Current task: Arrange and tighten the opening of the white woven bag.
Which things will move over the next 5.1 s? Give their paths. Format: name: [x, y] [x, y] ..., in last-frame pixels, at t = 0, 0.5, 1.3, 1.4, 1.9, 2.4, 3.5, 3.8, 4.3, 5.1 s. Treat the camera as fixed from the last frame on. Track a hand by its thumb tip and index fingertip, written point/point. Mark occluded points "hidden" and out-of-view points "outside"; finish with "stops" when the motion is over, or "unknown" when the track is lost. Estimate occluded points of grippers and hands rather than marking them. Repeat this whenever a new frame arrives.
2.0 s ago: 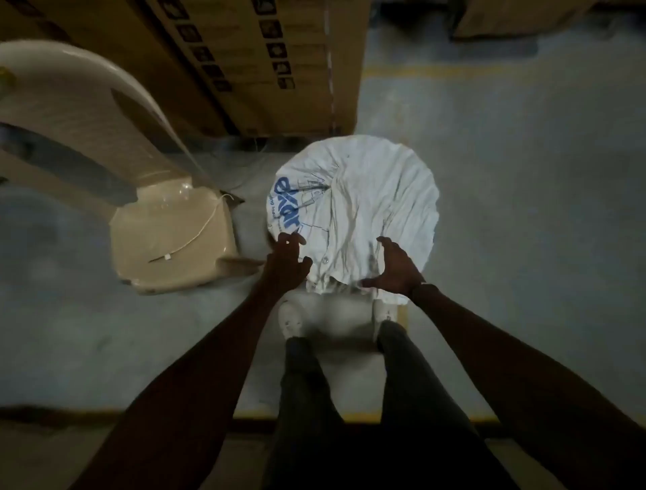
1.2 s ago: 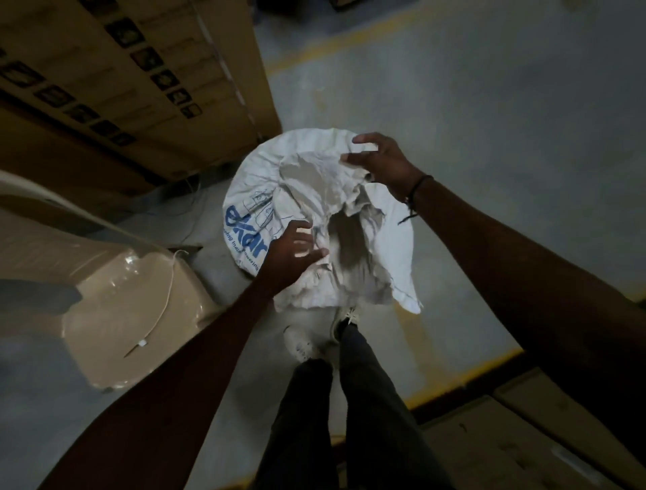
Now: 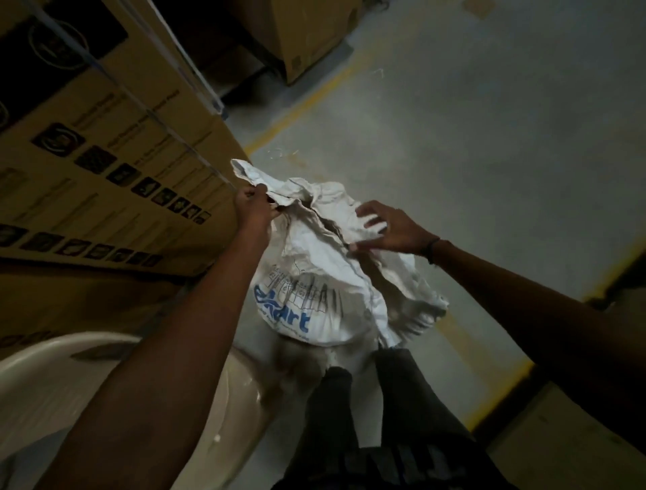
white woven bag with blue print: [328, 268] [333, 261] [312, 258] [313, 255] [318, 259] [325, 273] [324, 270] [321, 270] [317, 262] [317, 260]
left hand: [265, 189]/[265, 191] [257, 205]/[251, 203] [207, 221]/[209, 219] [193, 221]/[192, 219] [235, 225]/[230, 214] [279, 214]/[250, 203] [304, 196]/[305, 196] [312, 180]/[311, 177] [309, 213]/[284, 202] [294, 200]/[290, 199]
right hand: [353, 249]/[356, 220] [384, 177]/[385, 186] [383, 134]/[375, 135] [388, 139]/[381, 135] [349, 165]/[351, 162] [338, 167]/[346, 167] [338, 162]/[339, 161] [313, 198]/[317, 179] [328, 162]/[331, 166] [318, 169]/[322, 168]

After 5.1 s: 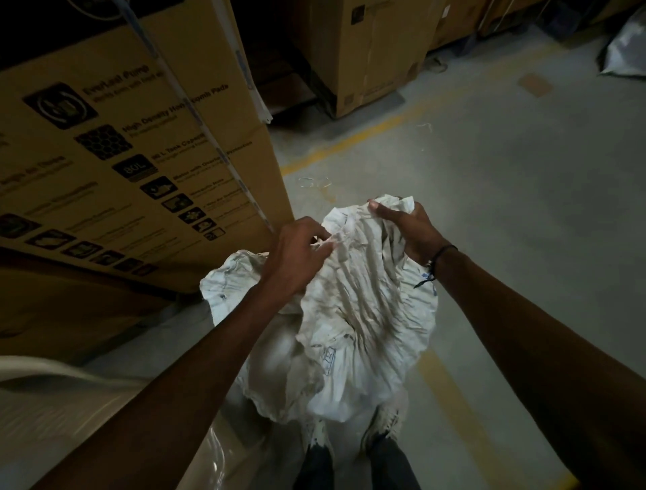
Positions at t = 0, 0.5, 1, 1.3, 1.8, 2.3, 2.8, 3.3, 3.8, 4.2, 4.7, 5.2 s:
white woven bag with blue print: [338, 318] [330, 313] [326, 315] [328, 317] [325, 317] [327, 312] [323, 313] stops
left hand: [332, 242]/[327, 240] [327, 223]/[322, 220] [331, 230]/[305, 210] [312, 256]/[298, 240] [305, 228]/[301, 234] [331, 215]/[324, 201] [307, 240]/[296, 240] [309, 212]/[310, 215] [315, 248]/[297, 227] [289, 224]/[286, 230] [305, 215]/[309, 203] [300, 242]/[280, 219]
right hand: [369, 211]/[371, 211] [343, 244]/[356, 222] [345, 226]/[353, 221] [348, 222]/[349, 214] [348, 217]/[350, 208] [325, 233]/[340, 219] [339, 225]/[354, 212] [323, 240]/[328, 201] [318, 228]/[330, 204] [322, 234]/[329, 204] [309, 239]/[322, 212] [316, 230]/[327, 210]

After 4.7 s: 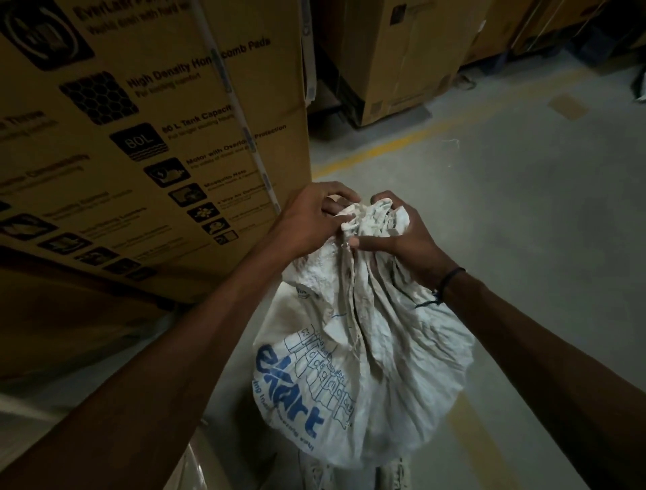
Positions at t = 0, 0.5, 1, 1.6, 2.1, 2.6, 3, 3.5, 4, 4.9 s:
white woven bag with blue print: [361, 343] [365, 342] [378, 346] [386, 346] [395, 356] [411, 369] [403, 387] [386, 428] [381, 402] [376, 389]
left hand: [348, 218]/[354, 203] [344, 251]/[317, 220] [370, 246]/[364, 216] [419, 244]/[389, 211] [402, 224]/[387, 213] [441, 209]/[404, 203] [425, 298]/[423, 225] [476, 298]/[399, 270] [417, 365]/[372, 284] [411, 322]/[382, 293]
right hand: [353, 248]/[371, 215] [360, 237]/[376, 213] [367, 244]/[375, 209] [424, 187]/[396, 187] [412, 233]/[398, 217] [363, 278]/[399, 223] [376, 279]/[373, 243] [362, 321]/[406, 267] [369, 307]/[371, 271] [348, 320]/[368, 293]

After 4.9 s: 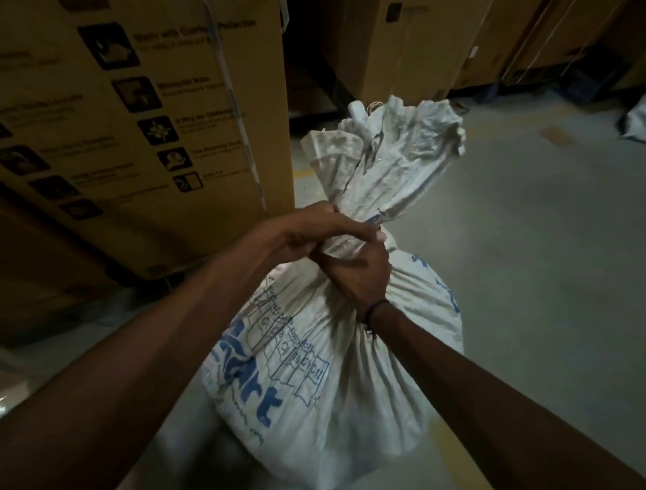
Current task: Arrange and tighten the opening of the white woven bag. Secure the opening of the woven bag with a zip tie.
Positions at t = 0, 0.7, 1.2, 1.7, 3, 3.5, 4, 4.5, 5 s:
white woven bag with blue print: [338, 343] [344, 339] [338, 340] [331, 342] [339, 345] [340, 368] [337, 361] [318, 413] [283, 424]
left hand: [384, 242]/[355, 233] [356, 271]/[340, 243] unknown
right hand: [308, 245]/[339, 231] [324, 249]/[325, 233] unknown

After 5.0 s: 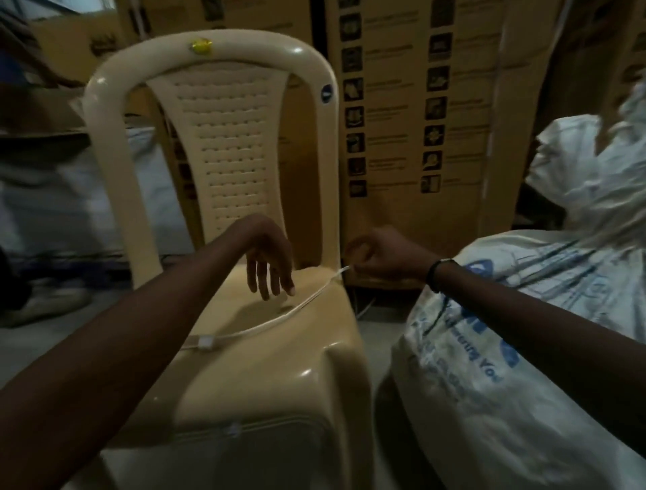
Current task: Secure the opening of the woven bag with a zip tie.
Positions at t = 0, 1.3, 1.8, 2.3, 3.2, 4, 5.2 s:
white woven bag with blue print: [545, 333] [601, 345] [602, 330] [602, 330] [602, 330] [602, 330] [608, 338]
white zip tie: [271, 322] [469, 229] [524, 234] [486, 223] [495, 217] [551, 233] [588, 249]
left hand: [289, 291]/[283, 292] [450, 234]/[454, 250] [503, 236]/[508, 246] [549, 238]/[545, 241] [545, 234]/[556, 229] [526, 238]/[529, 233] [573, 247]/[582, 238]
right hand: [352, 266]/[347, 256] [620, 212]/[601, 214] outside outside outside outside [612, 252]/[599, 245]

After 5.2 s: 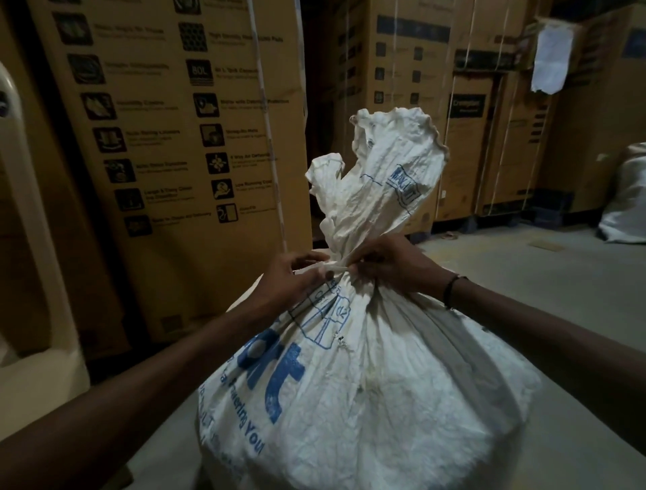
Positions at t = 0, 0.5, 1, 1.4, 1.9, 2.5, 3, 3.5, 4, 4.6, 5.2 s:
white zip tie: [335, 268] [337, 264] [340, 268] [345, 270] [350, 271] [355, 276] [369, 275] [374, 272] [372, 272] [366, 279] [361, 279]
left hand: [325, 268]/[331, 259] [321, 267]/[328, 259] [340, 276]/[341, 262] [326, 275]/[338, 269] [340, 273]/[343, 264] [344, 275]/[344, 281] [360, 283]/[361, 283] [366, 293]/[366, 280] [369, 267]/[374, 278] [363, 271]/[367, 286] [351, 266]/[363, 274]
right hand: [354, 267]/[346, 261] [354, 262]/[351, 260] [353, 264]/[351, 262] [358, 272]/[352, 265] [340, 280]/[347, 259] [376, 282]/[357, 271] [374, 273]/[367, 269] [371, 274]/[365, 267] stops

